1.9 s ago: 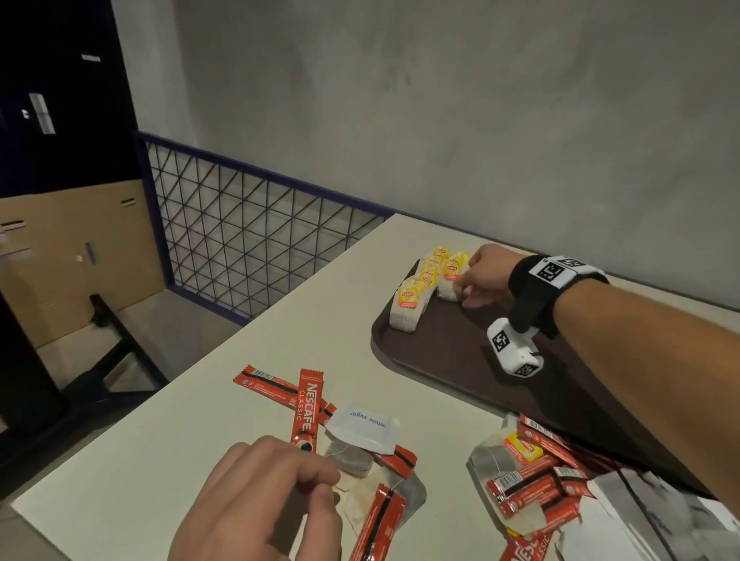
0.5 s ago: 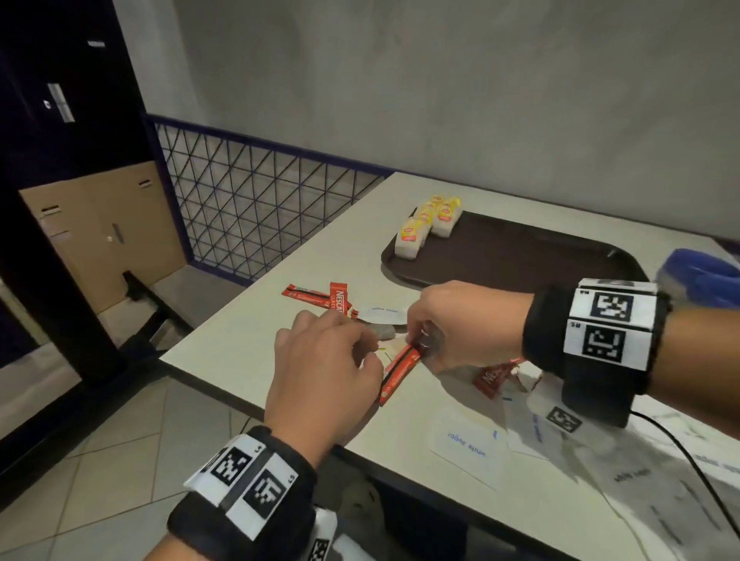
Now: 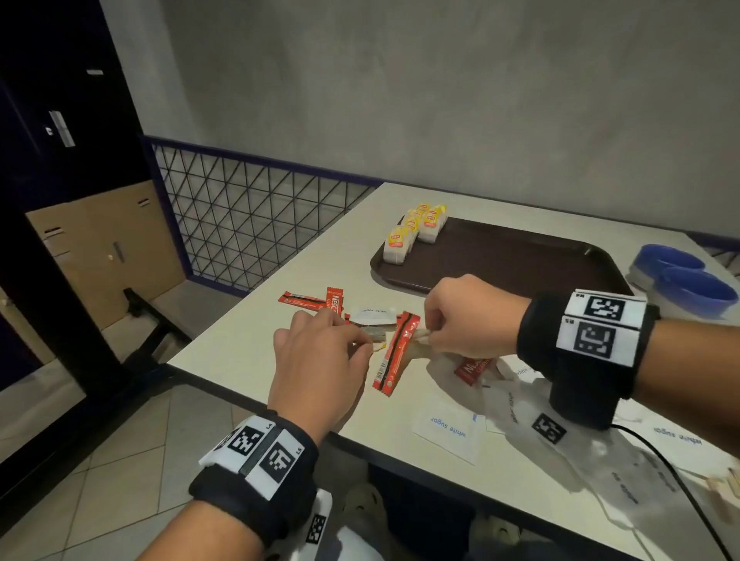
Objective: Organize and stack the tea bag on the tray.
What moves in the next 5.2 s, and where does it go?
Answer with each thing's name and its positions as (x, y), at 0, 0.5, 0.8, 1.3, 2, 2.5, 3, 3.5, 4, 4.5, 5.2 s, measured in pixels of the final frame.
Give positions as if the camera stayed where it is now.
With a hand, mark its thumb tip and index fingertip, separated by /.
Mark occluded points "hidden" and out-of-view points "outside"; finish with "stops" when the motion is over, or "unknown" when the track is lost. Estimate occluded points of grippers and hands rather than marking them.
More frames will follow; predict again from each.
tea bag with yellow tag: (423, 338) (463, 319) (470, 387) (469, 401) (466, 414) (461, 411) (468, 403) (482, 401) (483, 396) (484, 396) (485, 402)
tea bag with yellow tag: (375, 334) (375, 334) (382, 342) (386, 344) (428, 378) (452, 405) (463, 408) (473, 396) (471, 396) (472, 398) (473, 407)
red Nescafe stick sachet: (397, 353) (385, 401) (385, 401) (385, 401) (385, 401) hidden hidden hidden hidden hidden hidden
left hand: (372, 333)/(371, 333) (383, 347)/(377, 338) (381, 341)/(377, 343) (388, 348)/(383, 344) (422, 348)/(416, 365) (462, 374)/(467, 399) (493, 395)/(481, 390) (460, 420)/(476, 383) (457, 403)/(466, 377) (466, 392)/(465, 392) (460, 404)/(469, 393)
right hand: (424, 337)/(433, 340) (480, 339)/(454, 333) (479, 415)/(471, 397) (490, 421)/(472, 419) (491, 430)/(471, 428) (491, 423)/(478, 387) (497, 395)/(480, 392) (516, 398)/(495, 401) (496, 410)/(486, 392) (495, 412)/(487, 405) (497, 410)/(481, 397)

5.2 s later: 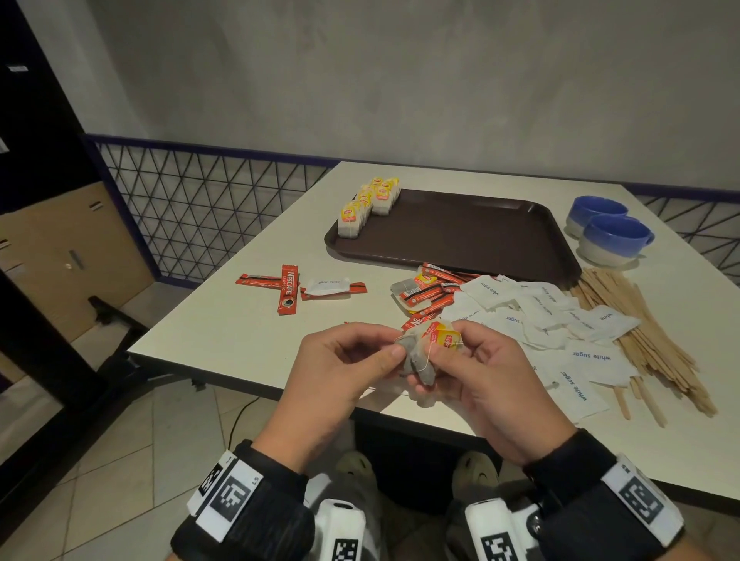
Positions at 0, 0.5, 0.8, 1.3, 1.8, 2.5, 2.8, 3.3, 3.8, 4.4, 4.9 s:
tea bag with yellow tag: (430, 349) (429, 347) (431, 345) (428, 348) (428, 350) (441, 348) (440, 374) (427, 382) stops
tea bag with yellow tag: (413, 352) (414, 351) (416, 346) (416, 347) (406, 346) (402, 356) (396, 351) (399, 360) (402, 364) (403, 364) (409, 364)
left hand: (398, 349)/(405, 338) (403, 345)/(401, 348) (407, 352)/(407, 351) (400, 332)/(397, 319) (387, 338)/(395, 325) (398, 337)/(411, 346) (390, 329)/(407, 337) (392, 332)/(408, 329) (396, 331)/(419, 345) (394, 332)/(416, 355) (410, 342)/(425, 364)
right hand: (431, 350)/(418, 342) (430, 350)/(420, 340) (434, 347)/(422, 335) (427, 353)/(422, 336) (431, 360)/(432, 324) (439, 345)/(445, 314) (446, 358)/(430, 364) (425, 352)/(421, 357) (422, 353)/(421, 361) (421, 358)/(418, 363) (428, 355)/(420, 364)

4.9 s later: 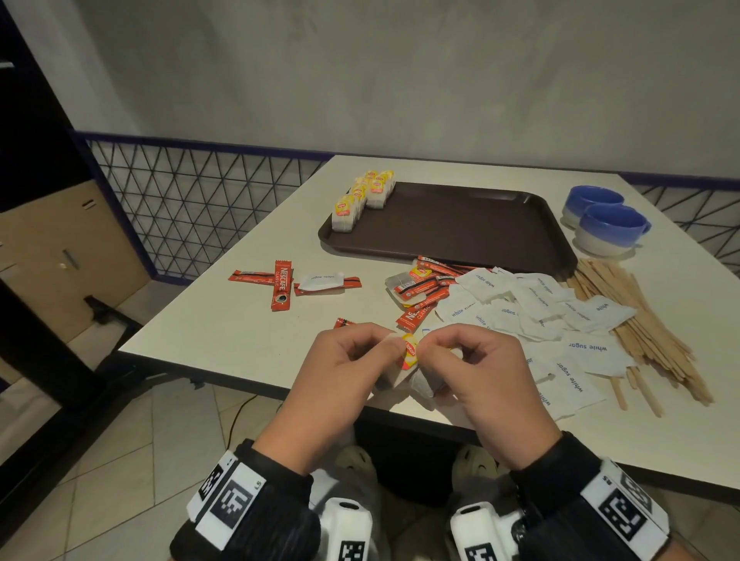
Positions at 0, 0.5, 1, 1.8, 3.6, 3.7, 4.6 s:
tea bag with yellow tag: (425, 379) (414, 364) (380, 335) (383, 321) (370, 201) (369, 199) (365, 197)
tea bag with yellow tag: (402, 359) (380, 333) (374, 333) (386, 323) (374, 196) (373, 194) hidden
left hand: (403, 336)/(419, 358) (376, 315)/(392, 313) (370, 315)/(389, 311) (389, 331)/(394, 298) unknown
right hand: (422, 349)/(414, 359) (427, 359)/(416, 320) (387, 325)/(384, 288) (399, 321)/(400, 321) (376, 209)/(383, 193) (373, 205)/(384, 194) (405, 300)/(404, 280)

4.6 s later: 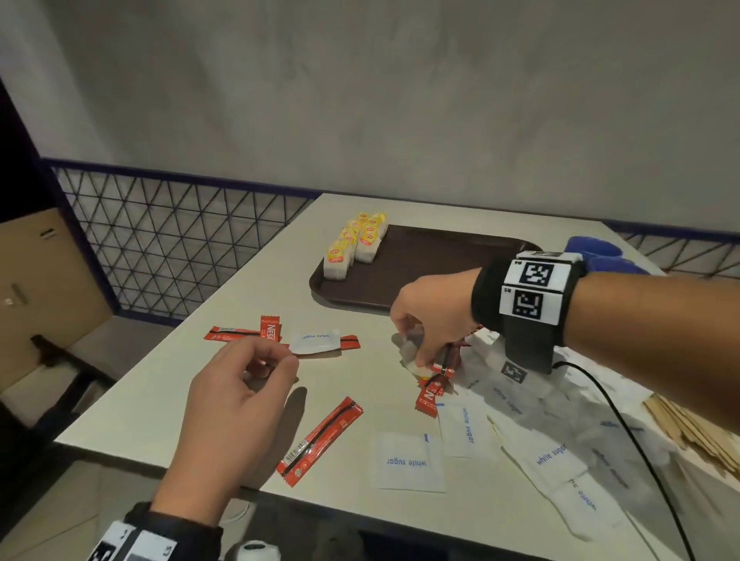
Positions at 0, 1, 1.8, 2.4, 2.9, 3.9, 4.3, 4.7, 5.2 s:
pair of tea bags with yellow tags: (415, 350) (416, 371) (392, 386) (386, 376) (386, 380) (338, 357) (334, 356) stops
left hand: (290, 358)/(296, 362) (397, 380)/(400, 371) (368, 358)/(356, 337) (369, 357)/(382, 348) (370, 359)/(385, 353) (322, 345)/(328, 341) stops
right hand: (412, 366)/(408, 341) (400, 360)/(394, 368) (420, 406)/(398, 375) (390, 363)/(387, 335) (380, 350)/(371, 341) (362, 378)/(371, 366) (359, 367)/(359, 363) (359, 373)/(363, 380) (353, 355)/(358, 380)

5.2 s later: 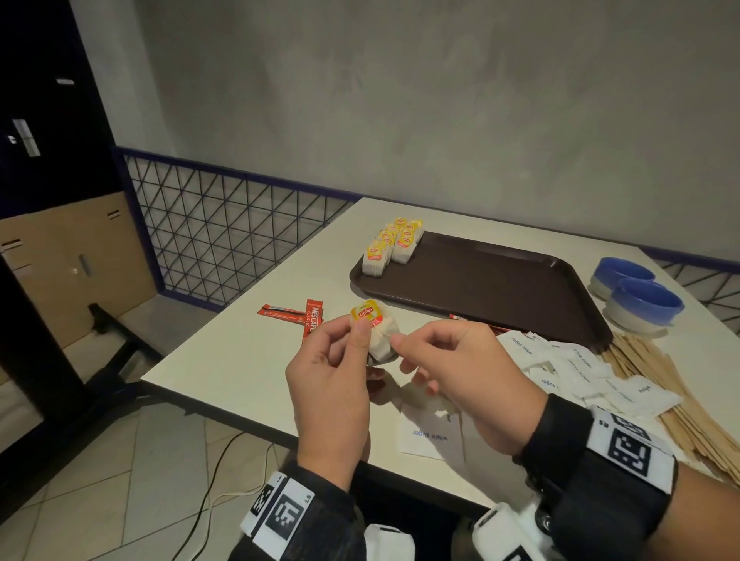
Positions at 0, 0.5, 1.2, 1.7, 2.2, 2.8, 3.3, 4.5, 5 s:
pair of tea bags with yellow tags: (376, 330) (391, 325) (425, 361) (424, 358) (417, 360) (423, 356) (428, 352) (418, 346) (419, 344)
left hand: (363, 322)/(369, 317) (371, 344)/(356, 317) (426, 350)/(428, 352) (418, 350)/(424, 352) (406, 345)/(417, 352) (420, 353)/(429, 356) (415, 353)/(428, 363) (400, 337)/(413, 343) (411, 343)/(418, 348)
right hand: (394, 334)/(395, 357) (413, 334)/(415, 338) (441, 349)/(435, 354) (438, 344)/(435, 334) (435, 351)/(438, 352) (438, 356)/(433, 337) (447, 345)/(446, 335) (441, 351)/(438, 342) (449, 334)/(434, 342)

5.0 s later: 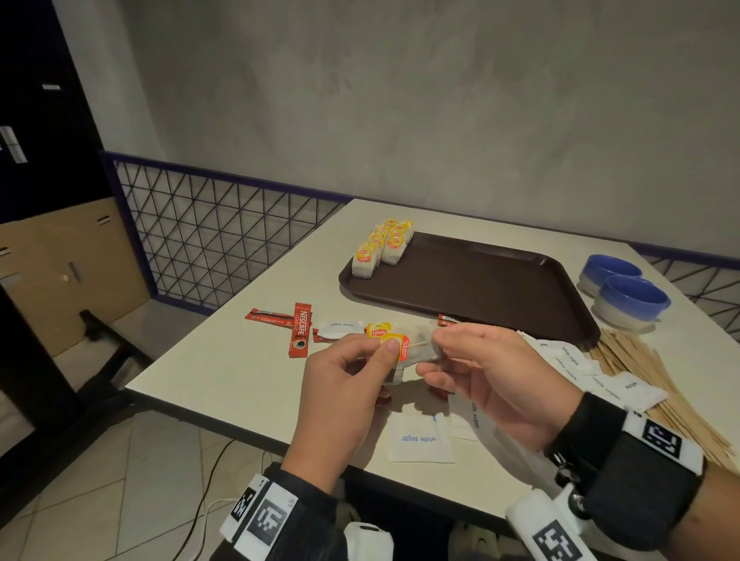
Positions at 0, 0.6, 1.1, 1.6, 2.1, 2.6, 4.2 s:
pair of tea bags with yellow tags: (405, 346) (402, 350) (409, 352) (406, 356) (406, 356) (411, 234) (393, 257)
left hand: (395, 345)/(404, 350) (410, 352)/(421, 365) (419, 362)/(433, 359) (388, 358)/(385, 342) (396, 351)/(380, 327) (343, 337)/(333, 327) (332, 369)/(338, 363)
right hand: (434, 335)/(420, 344) (404, 351)/(394, 342) (417, 354)/(423, 357) (415, 346)/(412, 348) (400, 346)/(406, 343) (408, 229)/(416, 229) (435, 334)/(419, 321)

